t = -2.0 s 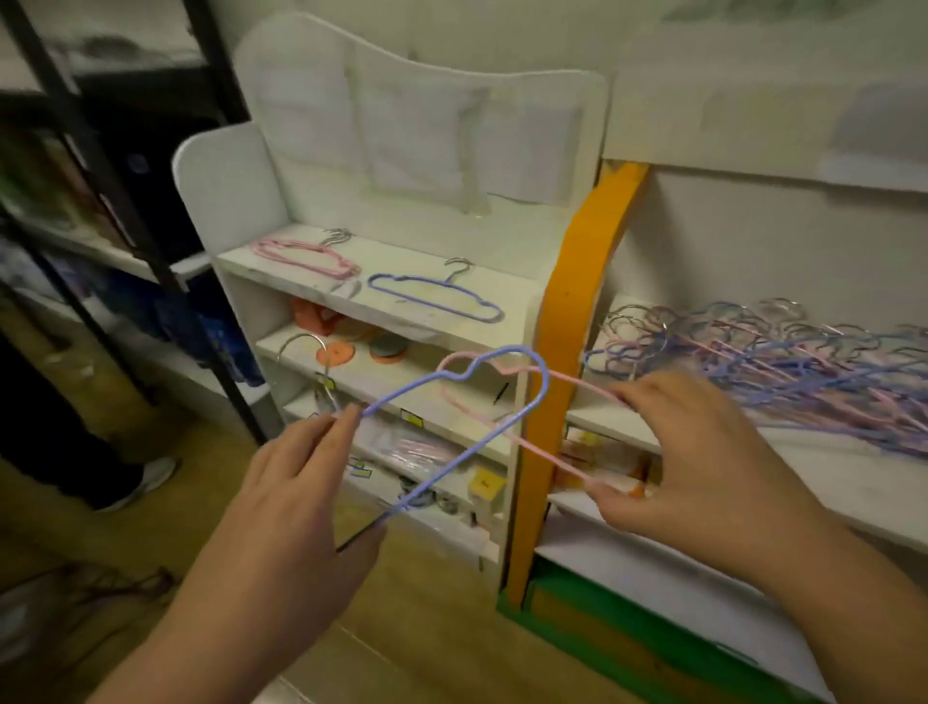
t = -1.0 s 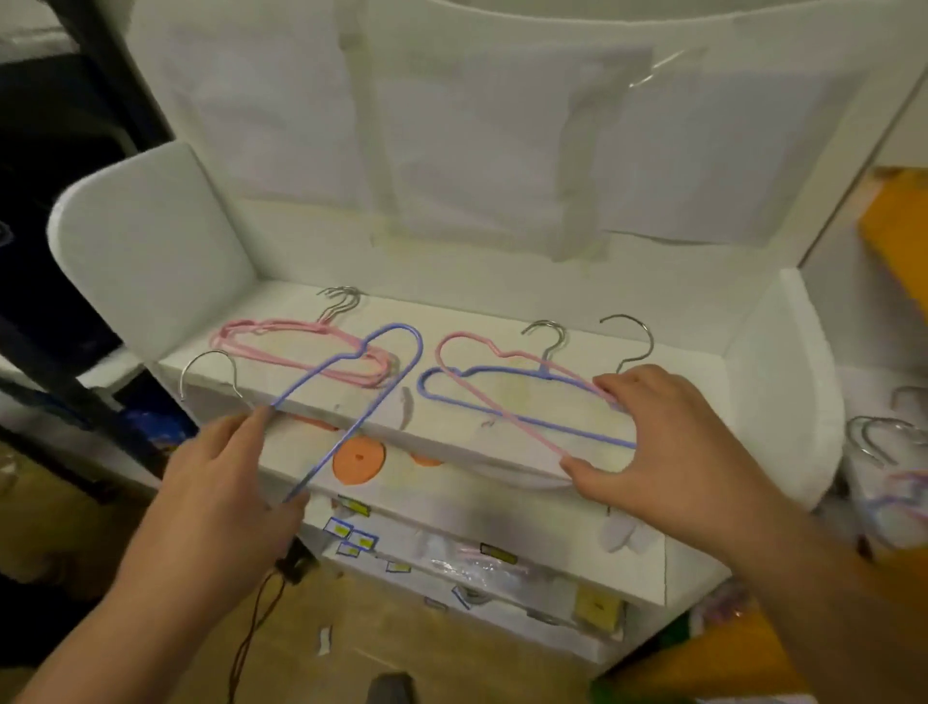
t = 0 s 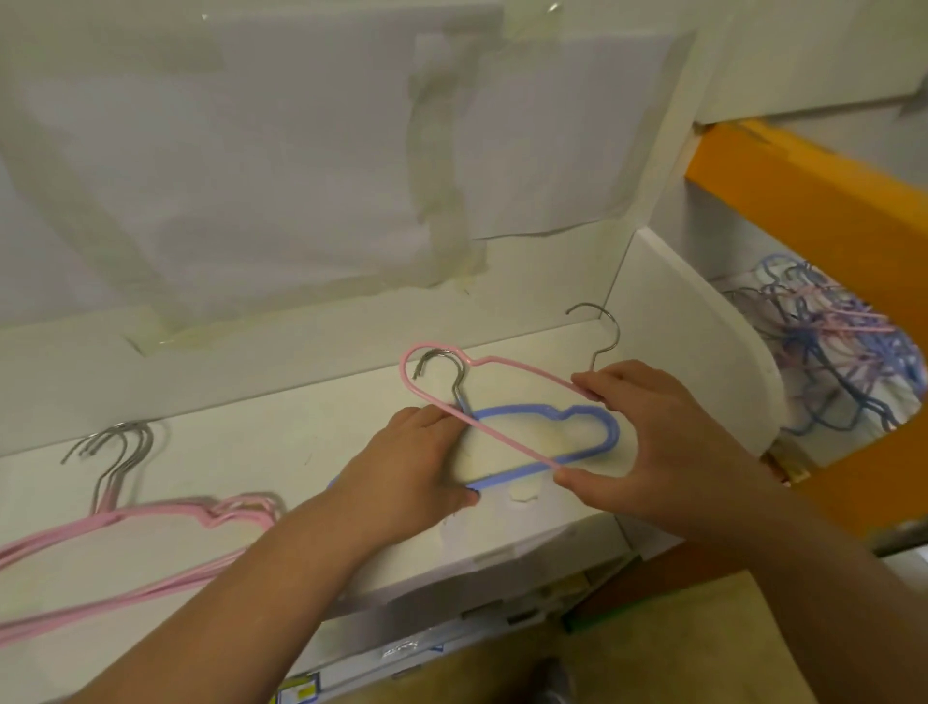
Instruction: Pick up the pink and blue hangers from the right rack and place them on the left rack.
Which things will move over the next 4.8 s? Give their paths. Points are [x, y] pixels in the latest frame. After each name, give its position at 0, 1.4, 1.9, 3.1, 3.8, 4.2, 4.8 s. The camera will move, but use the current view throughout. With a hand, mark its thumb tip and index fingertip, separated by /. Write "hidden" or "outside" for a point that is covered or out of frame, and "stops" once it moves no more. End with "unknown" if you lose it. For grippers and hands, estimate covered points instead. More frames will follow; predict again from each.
pink hanger: [571, 431] [60, 569] [82, 569] stops
left hand: [478, 492]/[476, 408] outside outside/[1, 580] outside outside outside/[912, 277] outside
right hand: [553, 478]/[566, 373] [23, 632]/[37, 528] [228, 541]/[252, 446] outside outside outside outside

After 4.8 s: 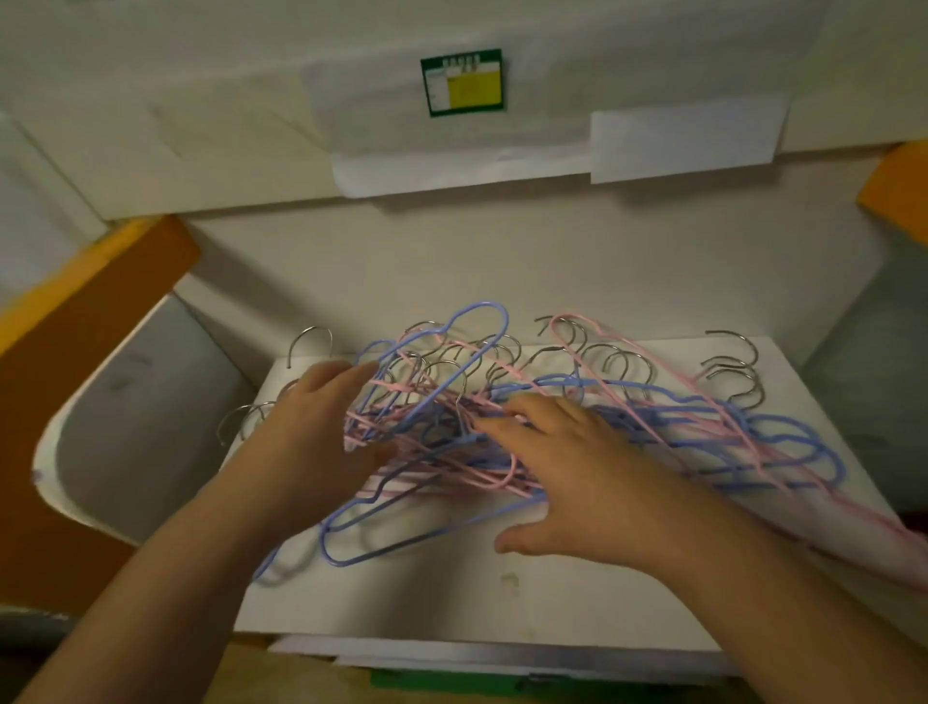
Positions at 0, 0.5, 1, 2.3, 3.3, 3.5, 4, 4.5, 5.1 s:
blue hanger: [362, 418] [318, 431] [294, 464] outside outside outside outside outside hidden
blue hanger: [486, 486] [486, 477] [465, 438] outside [27, 448] [0, 448] [23, 448] [59, 426] [89, 449]
left hand: [394, 451]/[379, 365] [352, 475]/[339, 382] [341, 503]/[309, 403] outside outside outside outside/[25, 430] outside outside
right hand: [492, 540]/[474, 418] [475, 531]/[468, 451] [437, 487]/[455, 417] outside outside outside outside outside outside

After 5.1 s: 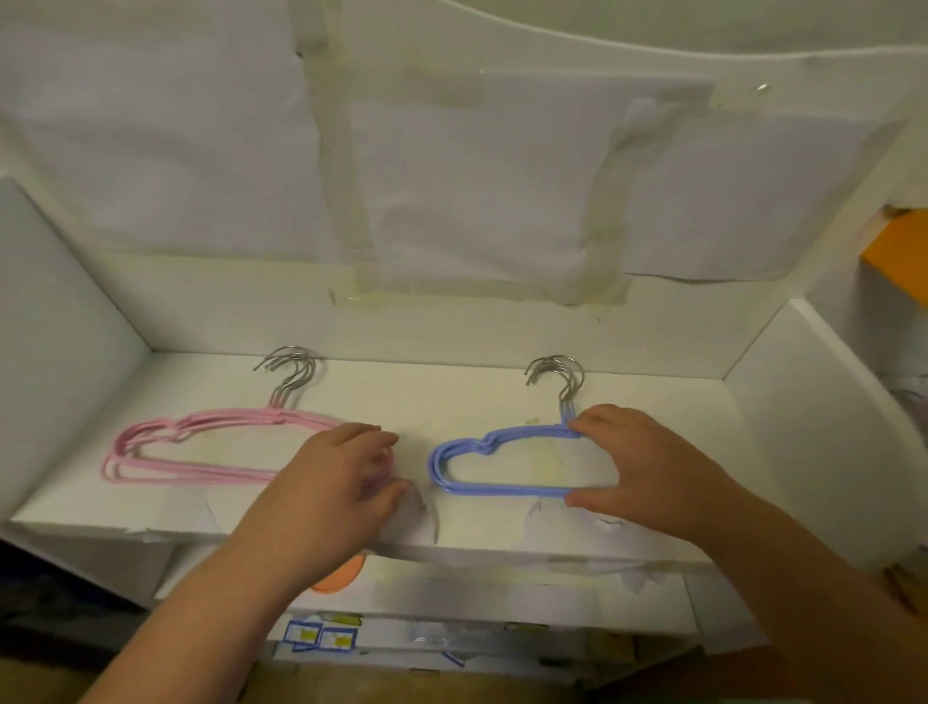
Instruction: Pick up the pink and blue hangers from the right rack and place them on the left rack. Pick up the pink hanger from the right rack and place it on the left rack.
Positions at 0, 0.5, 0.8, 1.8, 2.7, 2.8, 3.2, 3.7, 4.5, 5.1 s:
left hand: [406, 483]/[401, 430] [418, 494]/[419, 445] [582, 545]/[579, 482] outside outside outside outside outside outside outside
right hand: [564, 493]/[566, 415] [628, 518]/[641, 445] [837, 640]/[837, 546] outside outside outside outside outside outside outside

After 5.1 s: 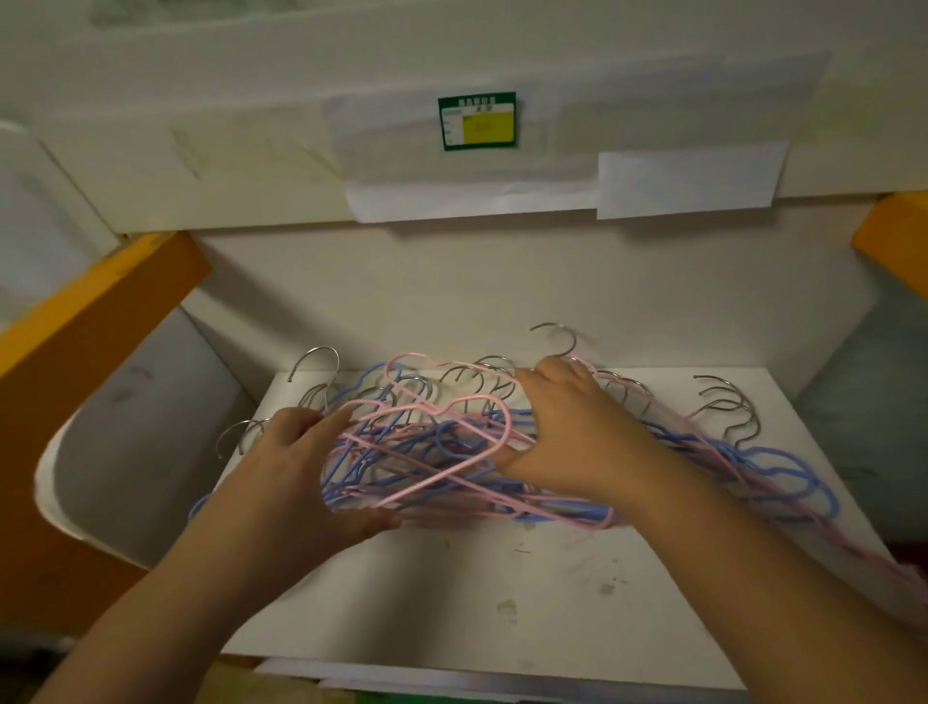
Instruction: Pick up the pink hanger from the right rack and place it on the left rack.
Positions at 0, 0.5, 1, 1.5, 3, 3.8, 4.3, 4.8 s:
pink hanger: [348, 469] [290, 587] outside outside outside hidden hidden hidden
pink hanger: [544, 421] [538, 476] outside outside outside outside hidden hidden
left hand: [405, 522]/[359, 403] [363, 660]/[309, 487] unknown
right hand: [493, 453]/[514, 400] [498, 566]/[503, 435] outside outside outside outside outside outside

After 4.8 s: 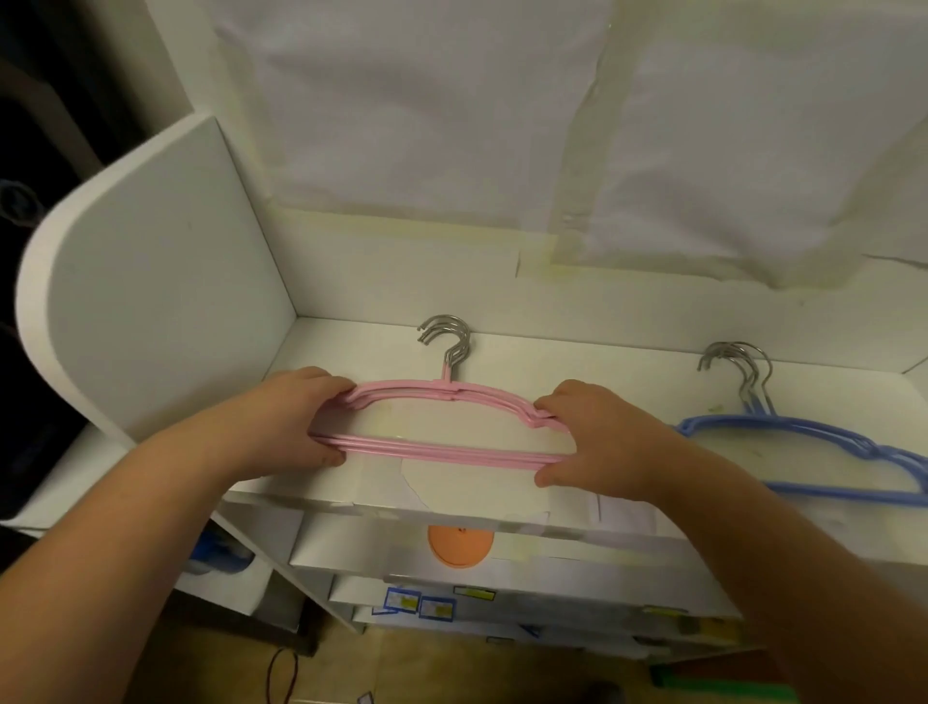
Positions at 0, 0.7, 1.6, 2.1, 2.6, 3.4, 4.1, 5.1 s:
stack of pink hangers: [444, 424] [448, 422] [446, 417] [444, 419] [444, 419] [472, 425] stops
stack of blue hangers: [783, 457] [783, 457] [783, 457] [783, 457] [783, 457] [783, 457] [763, 450] [740, 447]
left hand: [349, 453]/[362, 391] [353, 450]/[359, 402] [350, 445]/[346, 407] [333, 459]/[340, 401] [326, 444]/[325, 422] [702, 487]/[677, 429] [686, 477]/[670, 432] [680, 474]/[662, 432]
right hand: [526, 470]/[526, 402] [529, 463]/[531, 416] [531, 461]/[531, 411] [539, 475]/[533, 408] [552, 469]/[553, 439] [875, 500]/[864, 442] [875, 497]/[866, 444] [879, 504]/[872, 459]

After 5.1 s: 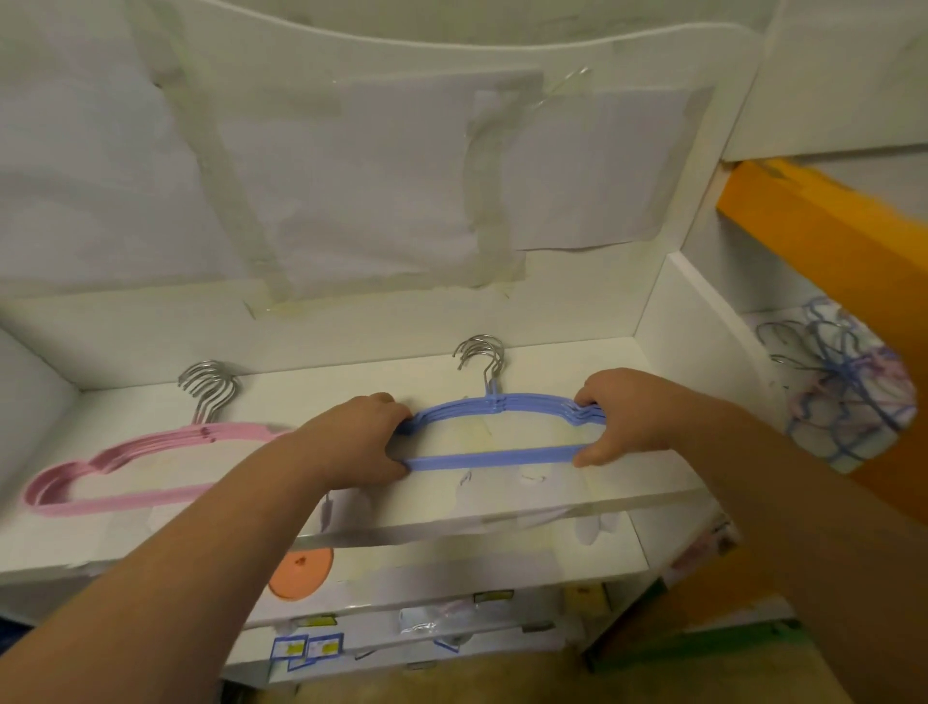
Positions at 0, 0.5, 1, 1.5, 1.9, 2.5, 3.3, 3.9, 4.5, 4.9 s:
left hand: [405, 468]/[405, 432] [424, 478]/[413, 432] [563, 544]/[566, 485] outside outside outside outside outside outside outside
right hand: [570, 456]/[581, 417] [578, 469]/[588, 396] [806, 621]/[827, 557] outside outside outside outside outside outside outside

